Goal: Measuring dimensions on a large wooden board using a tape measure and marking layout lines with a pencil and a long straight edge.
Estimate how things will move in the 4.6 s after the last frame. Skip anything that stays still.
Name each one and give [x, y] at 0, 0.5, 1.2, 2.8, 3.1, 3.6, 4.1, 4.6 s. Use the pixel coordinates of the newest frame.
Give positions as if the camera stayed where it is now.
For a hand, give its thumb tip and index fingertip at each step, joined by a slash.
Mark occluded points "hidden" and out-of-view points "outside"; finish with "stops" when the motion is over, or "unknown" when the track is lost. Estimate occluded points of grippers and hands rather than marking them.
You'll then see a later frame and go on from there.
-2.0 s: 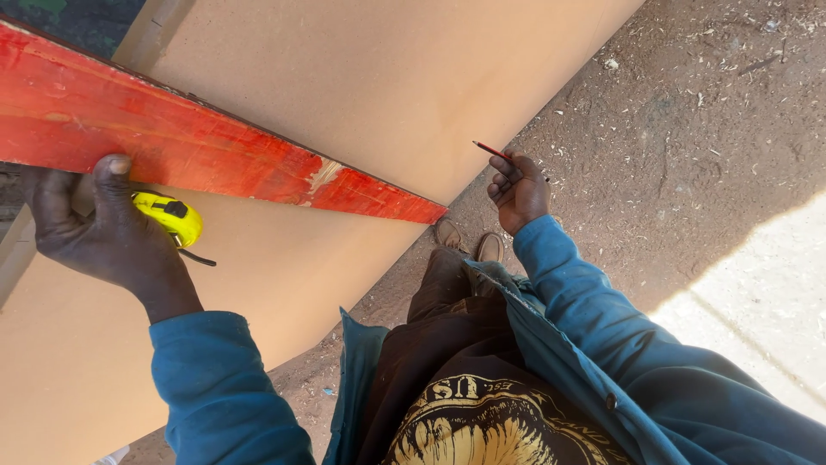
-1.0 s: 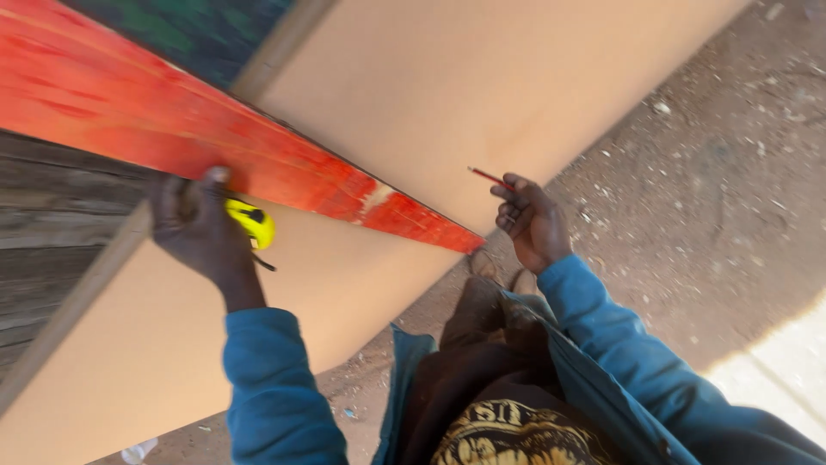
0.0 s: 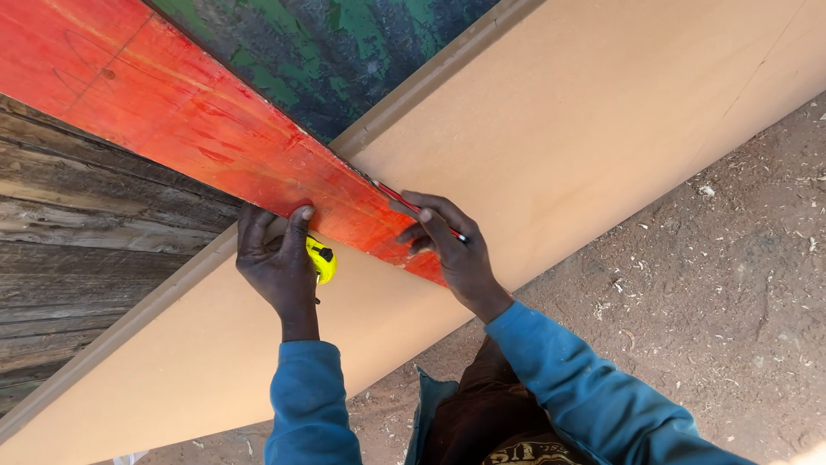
long red wooden straight edge: [265, 155] [266, 160] [346, 223] hidden hidden hidden [326, 134] [294, 145]
yellow tape measure: [321, 261] [321, 261] [331, 267] hidden hidden hidden [359, 252] [333, 273]
red pencil: [418, 211] [379, 182] [494, 274] [519, 301] [516, 302] [509, 285] [474, 197] [603, 272]
left hand: [312, 200]/[286, 192] [313, 198]/[285, 190] [305, 231]/[303, 219] unknown
right hand: [425, 211]/[407, 193] [386, 181]/[366, 161] [501, 271]/[491, 267] [519, 296]/[515, 298] [518, 300]/[518, 303] [539, 278]/[534, 280] [461, 184]/[453, 198] [589, 261]/[573, 262]

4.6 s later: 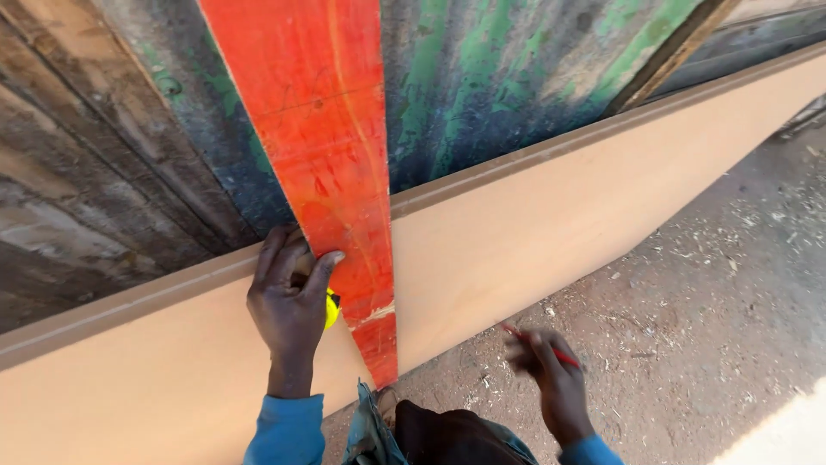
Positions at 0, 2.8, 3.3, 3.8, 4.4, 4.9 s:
long red wooden straight edge: [336, 181] [323, 399] outside [576, 409] [502, 306] [516, 250]
yellow tape measure: [332, 307] [396, 435] outside [626, 431] [578, 365] [573, 321]
red pencil: [542, 346] [677, 210] [699, 111] [698, 119] [680, 132] [697, 132]
left hand: [334, 255]/[319, 244] [352, 437]/[376, 427] outside [594, 448]/[591, 401] [541, 345]/[555, 346] [545, 294]/[536, 284]
right hand: [534, 335]/[519, 336] [650, 223]/[643, 205] [660, 131]/[676, 111] [661, 128]/[677, 118] [648, 124]/[686, 101] unknown

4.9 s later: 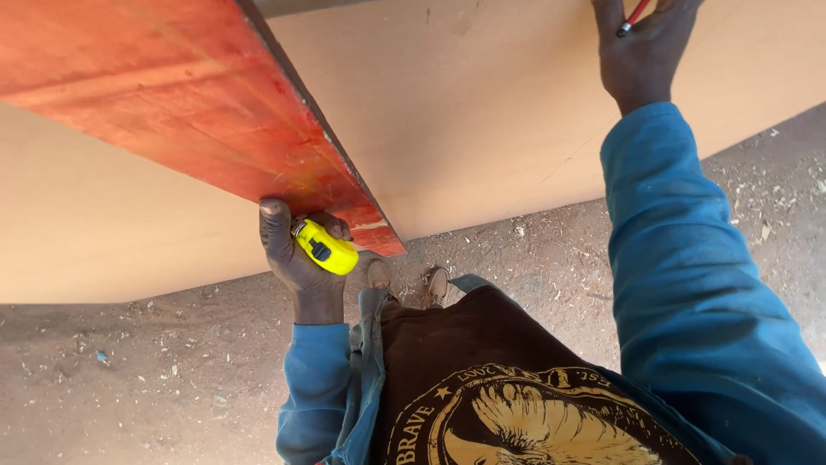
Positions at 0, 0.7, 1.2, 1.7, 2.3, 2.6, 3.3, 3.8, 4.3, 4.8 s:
long red wooden straight edge: [252, 136] [335, 62] [337, 48] [343, 72] [356, 106] [357, 101] [321, 14] outside [344, 56] [343, 73]
yellow tape measure: [327, 248] [364, 218] [345, 215] [330, 228] [342, 246] [342, 249] [315, 215] [323, 213] [337, 225] [341, 235]
red pencil: outside outside [709, 51] [713, 68] [688, 93] [695, 91] [701, 61] [706, 65] [721, 89] [713, 149]
large tan wooden board: [426, 129] [426, 129] [426, 129] [426, 129] [426, 129] [504, 265] [473, 215] [487, 196] [523, 214] [508, 202]
left hand: [275, 205]/[299, 190] [344, 136]/[342, 145] [338, 129]/[315, 129] [347, 149]/[315, 123] [352, 172]/[327, 148] [354, 172]/[328, 159] [329, 133]/[299, 123] [337, 127]/[311, 117] [359, 147]/[332, 107] [363, 151]/[333, 124]

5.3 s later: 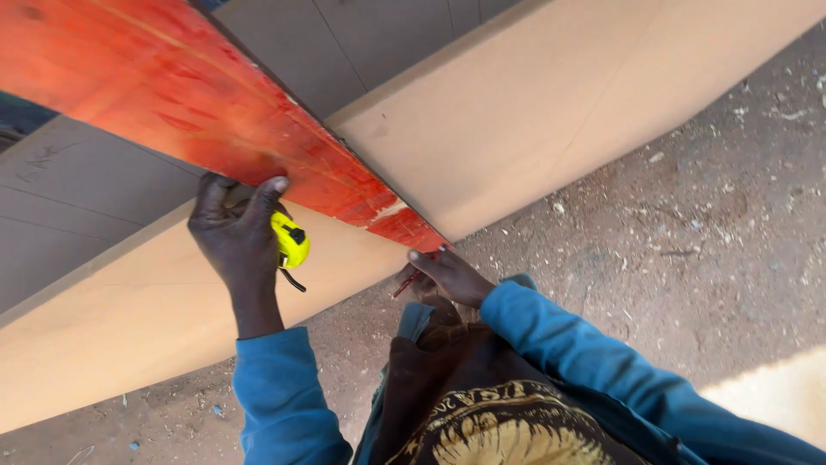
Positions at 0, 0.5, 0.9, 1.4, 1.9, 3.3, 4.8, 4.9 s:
long red wooden straight edge: [252, 129] [257, 149] [256, 158] [257, 155] [252, 154] [256, 158] [262, 165] [257, 154]
red pencil: [409, 280] [402, 247] [399, 244] [398, 243] [397, 243] [398, 246] [396, 256] [398, 246]
large tan wooden board: [426, 168] [415, 164] [409, 163] [412, 162] [409, 160] [411, 164] [417, 167] [420, 158]
left hand: [285, 176]/[253, 167] [279, 177]/[263, 176] [279, 176]/[267, 176] [277, 174]/[268, 183] [274, 171]/[259, 172] [272, 172]/[261, 177] [272, 179]/[256, 190] [270, 178]/[257, 194]
right hand: [408, 251]/[402, 283] [423, 208]/[399, 232] [414, 201]/[390, 226] [411, 202]/[399, 232] stops

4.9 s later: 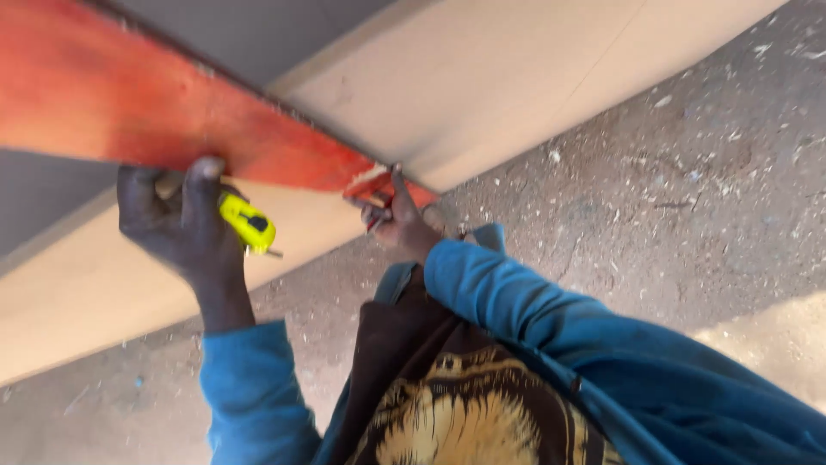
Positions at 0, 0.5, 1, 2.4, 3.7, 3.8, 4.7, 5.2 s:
long red wooden straight edge: [200, 124] [206, 139] [205, 121] [173, 92] [197, 126] [195, 128] [207, 126] [204, 138]
large tan wooden board: [400, 119] [390, 126] [389, 122] [377, 132] [395, 119] stops
left hand: [210, 163]/[194, 186] [211, 168]/[191, 178] [214, 160]/[196, 167] [226, 166]/[196, 153] [225, 164]/[196, 167] [222, 164]/[194, 166] [219, 167]/[196, 159] [214, 166]/[195, 167]

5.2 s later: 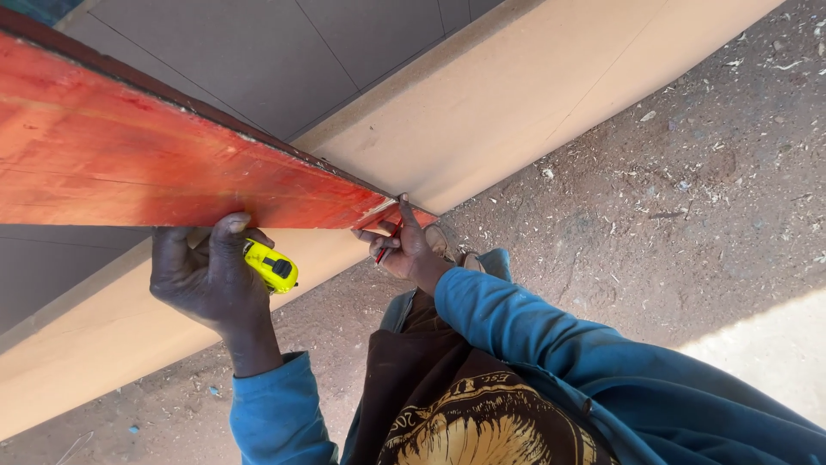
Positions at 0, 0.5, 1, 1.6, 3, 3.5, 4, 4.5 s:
long red wooden straight edge: [219, 174] [217, 169] [218, 170] [218, 159] [209, 166] [201, 187] [168, 187] [162, 168]
red pencil: [387, 245] [386, 242] [385, 244] [388, 246] [531, 208] [534, 187] [487, 169] [405, 172]
large tan wooden board: [407, 152] [409, 150] [402, 152] [408, 151] [404, 167] [401, 166] [394, 139] [400, 126]
left hand: [237, 206]/[218, 207] [231, 203]/[222, 212] [232, 205]/[221, 208] [238, 200]/[214, 199] [244, 207]/[217, 210] [238, 220]/[206, 215] [241, 215]/[217, 209] [226, 203]/[198, 189]
right hand: [402, 195]/[383, 223] [399, 195]/[383, 223] [399, 195]/[384, 224] [402, 193]/[382, 222] [538, 187]/[534, 186] [559, 185]/[539, 183] [491, 174]/[473, 164] [404, 183]/[395, 168]

